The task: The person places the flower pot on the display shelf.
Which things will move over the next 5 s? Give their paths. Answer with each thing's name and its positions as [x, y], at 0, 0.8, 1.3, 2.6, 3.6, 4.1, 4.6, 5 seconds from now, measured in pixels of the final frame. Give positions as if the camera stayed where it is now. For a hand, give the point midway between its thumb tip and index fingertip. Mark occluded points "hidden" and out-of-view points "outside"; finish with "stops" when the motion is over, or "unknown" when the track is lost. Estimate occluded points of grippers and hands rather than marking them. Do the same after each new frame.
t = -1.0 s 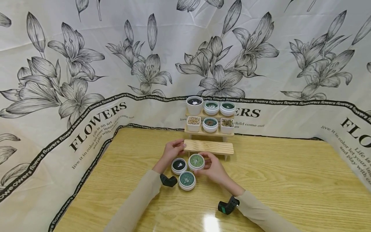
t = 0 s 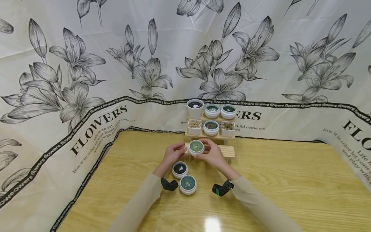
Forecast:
white pot with teal filling: [188, 184] [188, 184] [188, 184] [188, 184] [188, 185] [190, 183] [202, 176] [210, 167]
right hand: [202, 148] [203, 145] [207, 150] [202, 182] [193, 184] [195, 183] [206, 176] [214, 166]

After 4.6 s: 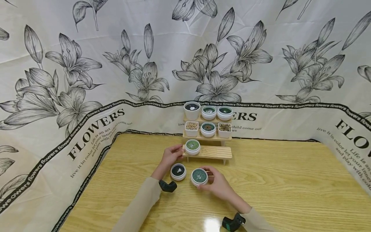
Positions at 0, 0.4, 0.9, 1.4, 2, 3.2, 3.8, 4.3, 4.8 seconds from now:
white pot with teal filling: [199, 177] [207, 168] [212, 156] [210, 150] [209, 148] stops
right hand: [204, 177] [212, 167] [216, 155] [215, 149] [216, 147] [214, 158] [202, 164] [193, 168] [188, 169]

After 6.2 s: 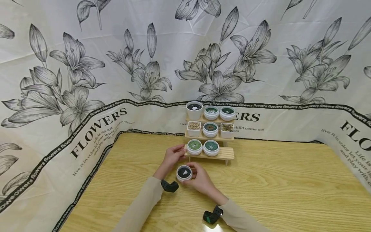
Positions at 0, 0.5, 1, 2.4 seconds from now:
white pot with black filling: [184, 173] [194, 174] [213, 174] [230, 149]
right hand: [189, 173] [199, 174] [217, 173] [237, 149]

